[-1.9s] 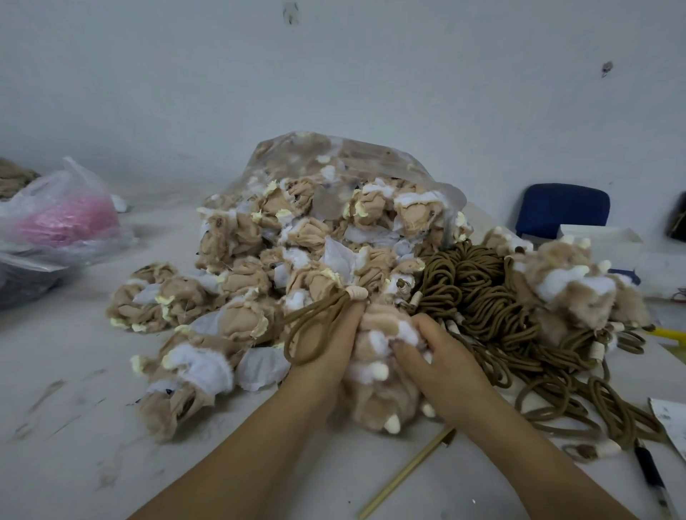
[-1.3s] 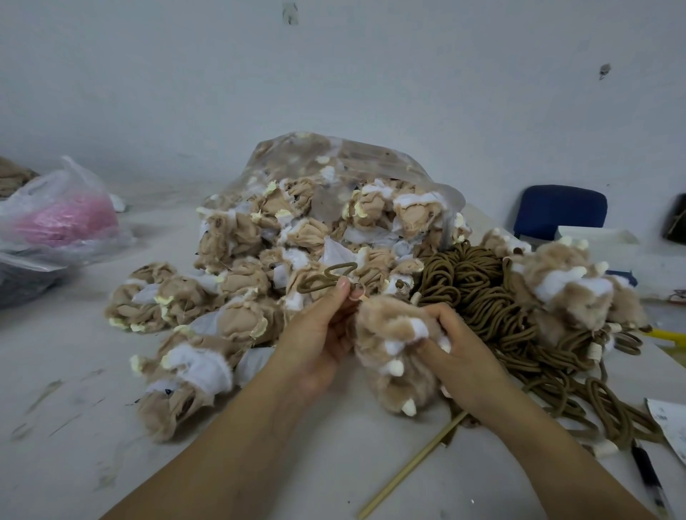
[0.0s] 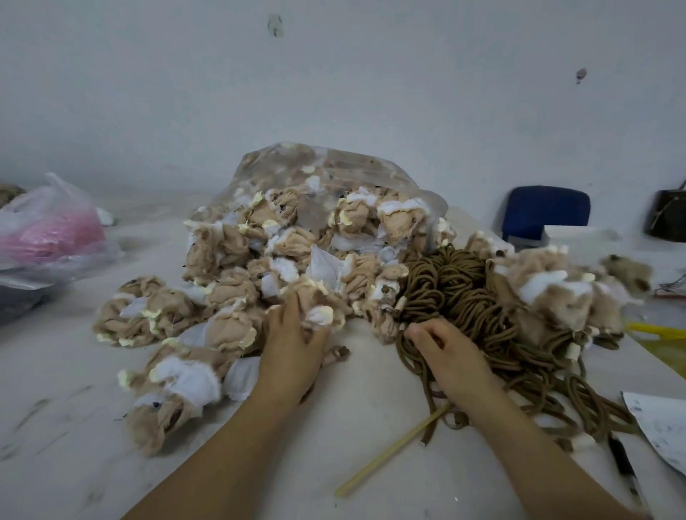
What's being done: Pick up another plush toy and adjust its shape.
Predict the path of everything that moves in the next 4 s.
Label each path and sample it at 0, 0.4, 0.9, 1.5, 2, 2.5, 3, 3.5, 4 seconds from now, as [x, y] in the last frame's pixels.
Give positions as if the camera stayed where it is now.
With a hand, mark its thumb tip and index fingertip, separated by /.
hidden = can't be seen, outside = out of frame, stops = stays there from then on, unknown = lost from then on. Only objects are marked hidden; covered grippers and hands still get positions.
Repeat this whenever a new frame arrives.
tan plush toy with white lining: [314, 306] [341, 295] [399, 308] [365, 300] [380, 320] [365, 311] [368, 302] [406, 317] [408, 332]
left hand: [325, 321]/[298, 288] [326, 304]/[322, 311] [397, 349]/[387, 296] [339, 325]/[358, 347] [378, 319]/[380, 331] [329, 296]/[364, 300] [354, 303]/[349, 298] [385, 327]/[388, 321] [389, 331]/[380, 305]
right hand: [409, 325]/[408, 343] [392, 326]/[386, 329] [407, 313]/[403, 312] [377, 332]/[390, 290] [387, 316]/[394, 337] [388, 324]/[390, 335] [403, 321]/[408, 309] [415, 311]/[388, 313] [440, 287]/[395, 306]

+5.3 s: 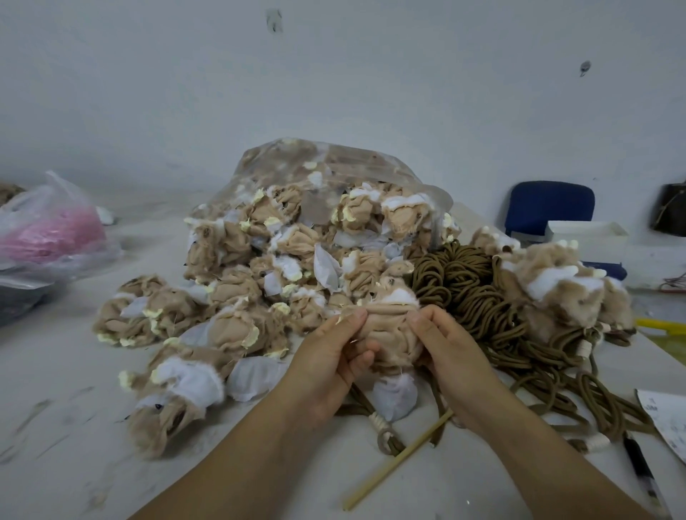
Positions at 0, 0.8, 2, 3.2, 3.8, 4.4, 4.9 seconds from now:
left hand: [369, 313]/[375, 317] [371, 312]/[377, 322] [417, 336]/[399, 317] [386, 337]/[384, 330] [370, 322]/[381, 317] [384, 323]/[394, 331] [378, 324]/[380, 315]
right hand: [406, 313]/[409, 341] [416, 312]/[404, 311] [413, 303]/[381, 309] [387, 335]/[384, 314] [402, 331]/[384, 327] [405, 313]/[395, 320] [404, 315]/[386, 301]

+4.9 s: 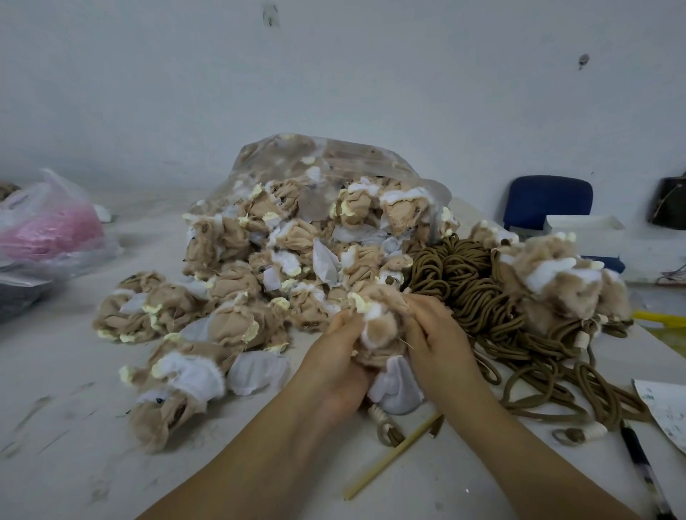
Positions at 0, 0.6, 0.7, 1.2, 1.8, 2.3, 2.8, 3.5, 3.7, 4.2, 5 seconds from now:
tan plush toy with white lining: [379, 330] [394, 326] [396, 325] [398, 320] [401, 314] [387, 323] [382, 326] [384, 317] [382, 314] [370, 307] [367, 294]
left hand: [377, 316]/[380, 308] [389, 312]/[389, 318] [382, 312]/[389, 316] [377, 305]/[391, 292] [408, 305]/[391, 304] [371, 310]/[384, 300] [372, 307]/[379, 305] [344, 297]/[354, 296] [353, 302]/[362, 290] [345, 294]/[355, 278] [331, 285]/[360, 281]
right hand: [403, 307]/[385, 294] [413, 313]/[394, 301] [412, 306]/[391, 296] [406, 323]/[393, 325] [427, 292]/[410, 287] [418, 287]/[390, 290] [409, 322]/[396, 295] [434, 310]/[400, 305] [427, 293]/[414, 293] [404, 304]/[382, 307] [386, 317]/[393, 318]

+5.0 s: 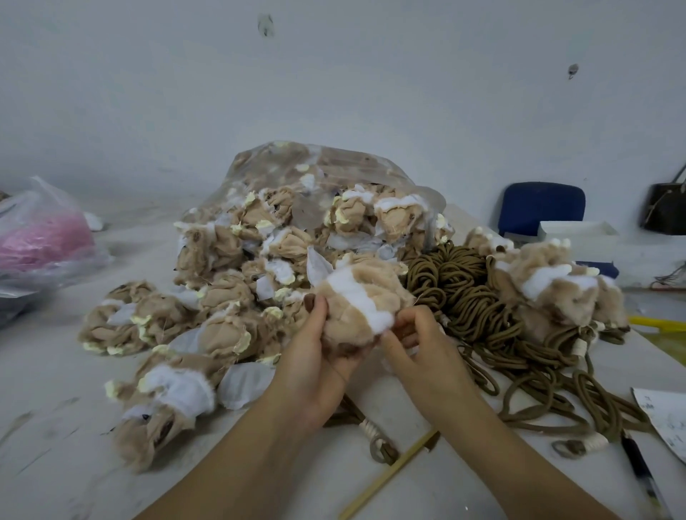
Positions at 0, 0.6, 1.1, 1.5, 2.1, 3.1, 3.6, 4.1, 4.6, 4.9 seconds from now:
tan plush toy with white lining: [361, 303] [343, 301] [387, 344] [376, 354] [371, 320] [371, 324] [382, 334] [384, 341] [373, 341] [372, 346]
left hand: [324, 294]/[355, 290] [311, 289]/[335, 286] [355, 315]/[364, 313] [381, 320]/[387, 320] [358, 315]/[355, 319] [363, 317]/[361, 320] [385, 328]/[383, 324] [383, 333]/[384, 329] [357, 330]/[355, 333] [350, 329]/[344, 337]
right hand: [381, 327]/[389, 329] [399, 330]/[401, 342] [432, 304]/[417, 308] [387, 326]/[382, 328] [395, 317]/[391, 294] [372, 331]/[370, 326] [386, 321]/[385, 325] [389, 323]/[397, 331] [373, 336]/[385, 346] [369, 344]/[380, 346]

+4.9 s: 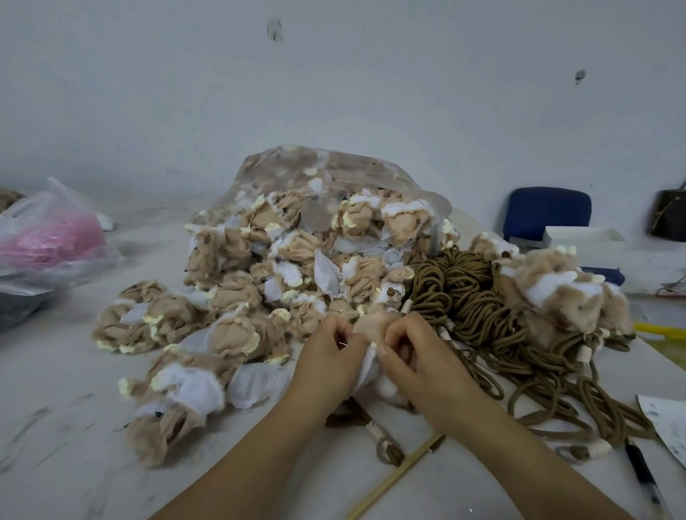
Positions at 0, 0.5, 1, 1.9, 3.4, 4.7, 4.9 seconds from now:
tan plush toy with white lining: [378, 348] [384, 355] [389, 367] [399, 364] [404, 369] [382, 327] [386, 331]
left hand: [357, 332]/[351, 340] [376, 326]/[371, 338] [381, 343]/[365, 348] [394, 336]/[403, 327] [387, 332]/[383, 324] [370, 328]/[365, 329] [378, 331]/[373, 330]
right hand: [376, 347]/[387, 349] [378, 346]/[393, 353] [383, 340]/[397, 338] [404, 332]/[403, 353] [405, 329]/[420, 352] [389, 327]/[399, 333] [383, 341]/[382, 326]

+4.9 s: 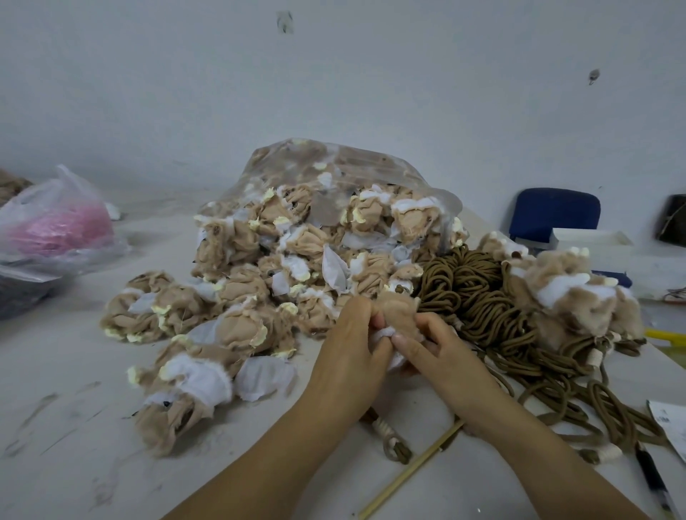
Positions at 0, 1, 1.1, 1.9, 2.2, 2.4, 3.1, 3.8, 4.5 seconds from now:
tan plush toy with white lining: [396, 328] [386, 341] [386, 342] [390, 352] [389, 351] [411, 350] [411, 342] [393, 336] [396, 330]
left hand: [387, 328]/[383, 327] [367, 324]/[361, 331] [366, 323]/[362, 329] [374, 332]/[368, 342] [385, 328]/[371, 342] [415, 343]/[403, 345] [406, 334]/[407, 328] [377, 308]/[394, 327] [386, 311]/[391, 318]
right hand: [393, 339]/[391, 323] [393, 344]/[384, 334] [391, 351]/[385, 335] [387, 347]/[410, 360] [381, 344]/[401, 350] [413, 333]/[425, 340] [422, 320]/[418, 337] [414, 343]/[406, 321] [424, 333]/[408, 312]

